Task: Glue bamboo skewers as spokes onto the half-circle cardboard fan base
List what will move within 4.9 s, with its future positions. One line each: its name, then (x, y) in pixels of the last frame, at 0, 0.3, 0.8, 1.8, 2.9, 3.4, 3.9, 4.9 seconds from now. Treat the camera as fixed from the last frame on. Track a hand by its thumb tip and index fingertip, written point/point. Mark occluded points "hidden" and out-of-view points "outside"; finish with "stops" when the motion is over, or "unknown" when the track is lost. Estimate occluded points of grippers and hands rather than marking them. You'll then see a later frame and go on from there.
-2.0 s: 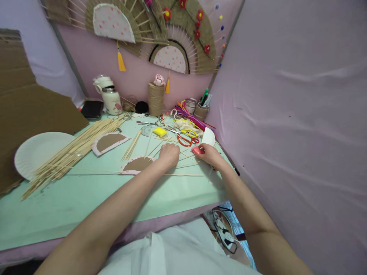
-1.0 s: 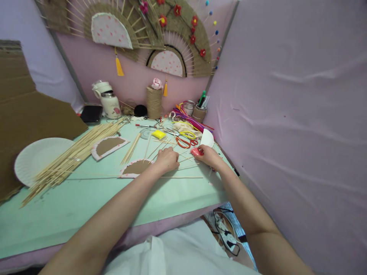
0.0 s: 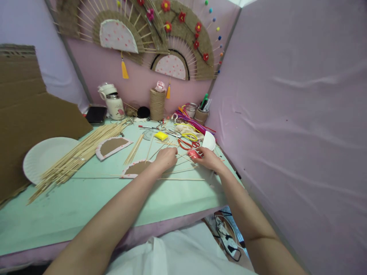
half-circle cardboard fan base with spokes: (137, 169) (137, 169) (137, 169) (148, 170) (150, 171) (148, 172) (142, 170) (142, 171)
left hand: (174, 157)/(176, 154) (172, 156)/(175, 153) (173, 156)/(176, 155) (152, 154)/(153, 153) (145, 170)/(153, 170) (145, 171)/(153, 174) (129, 161)/(137, 159) (132, 161)/(139, 158)
right hand: (194, 159)/(195, 152) (194, 160)/(194, 152) (191, 160)/(192, 151) (203, 162)/(206, 152) (171, 161)/(166, 161) (163, 164)/(166, 164) (189, 136)/(187, 137) (181, 122)/(180, 121)

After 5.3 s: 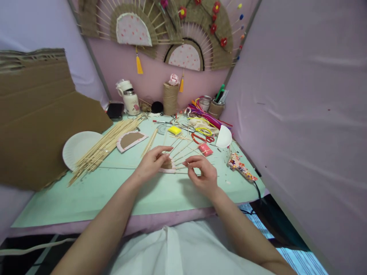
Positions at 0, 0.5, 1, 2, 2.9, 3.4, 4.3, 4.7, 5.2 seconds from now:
short cream cord: (179, 159) (180, 152) (174, 161) (173, 163) stops
left hand: (171, 153)/(173, 149) (180, 142)/(173, 139) (167, 151)/(171, 152) (163, 164)/(170, 159) stops
right hand: (190, 168)/(190, 172) (188, 162)/(182, 159) (183, 172)/(177, 171) (178, 175)/(175, 174) (178, 174)/(175, 175) (179, 174)/(175, 176) (178, 174)/(174, 174) (177, 174)/(173, 171) (173, 170)/(171, 170)

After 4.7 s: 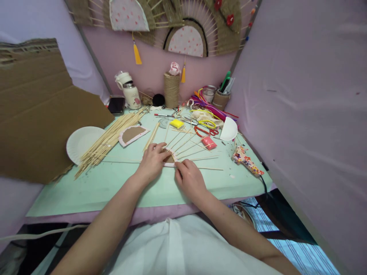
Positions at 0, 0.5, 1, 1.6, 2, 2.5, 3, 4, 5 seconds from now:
right hand: (178, 168)/(174, 165) (175, 164)/(173, 164) (175, 163)/(173, 165) (174, 164)/(173, 165) (174, 164)/(173, 164) (175, 164)/(173, 164) (175, 163)/(173, 164) (177, 170)/(180, 172) (177, 169)/(179, 173)

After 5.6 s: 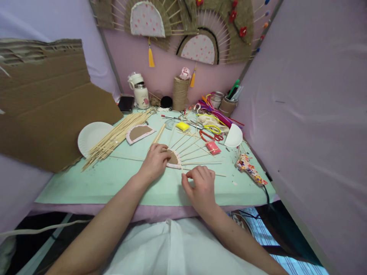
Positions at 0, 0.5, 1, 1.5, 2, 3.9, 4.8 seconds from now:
left hand: (165, 156)/(172, 159) (165, 155)/(174, 155) (172, 158)/(179, 160) (171, 160)/(179, 162) (167, 150)/(169, 153) (167, 153)/(170, 154) (165, 153)/(170, 154)
right hand: (185, 173)/(187, 179) (192, 175)/(192, 181) (190, 175)/(190, 181) (190, 176)/(189, 181) (190, 175)/(189, 180) outside (238, 130)/(237, 133)

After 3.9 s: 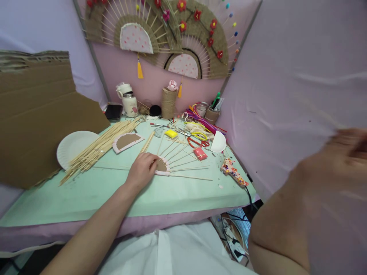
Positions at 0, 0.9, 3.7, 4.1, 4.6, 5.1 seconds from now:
left hand: (155, 161)/(159, 162) (154, 161)/(158, 162) (148, 159)/(151, 158) (147, 159)/(151, 160) (161, 151)/(162, 154) (171, 146)/(170, 151)
right hand: (327, 125)/(317, 132) (219, 138)/(218, 140) unknown

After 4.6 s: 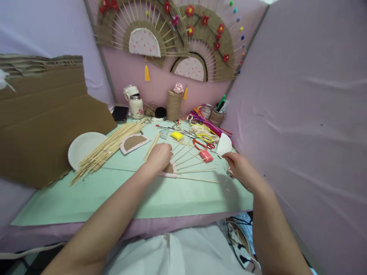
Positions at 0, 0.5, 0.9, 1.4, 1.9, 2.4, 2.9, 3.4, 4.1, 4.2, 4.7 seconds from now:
floral hot glue gun: (231, 173) (243, 169) (243, 170) (243, 166) (273, 147) (187, 152) (171, 155) (168, 157) stops
short bamboo skewer: hidden hidden (168, 118) (152, 120) (151, 120) (151, 122) (154, 124) stops
left hand: (168, 153)/(169, 155) (177, 148)/(176, 153) (169, 137)/(169, 137) (160, 138)/(158, 138) (159, 138)/(157, 138) (159, 139)/(158, 139) (159, 140)/(158, 142) stops
right hand: (226, 158)/(221, 159) (243, 176)/(240, 177) (237, 179)/(240, 170) (241, 172)/(244, 163) (254, 152)/(254, 156) (189, 160)/(194, 157) (178, 163)/(185, 159) stops

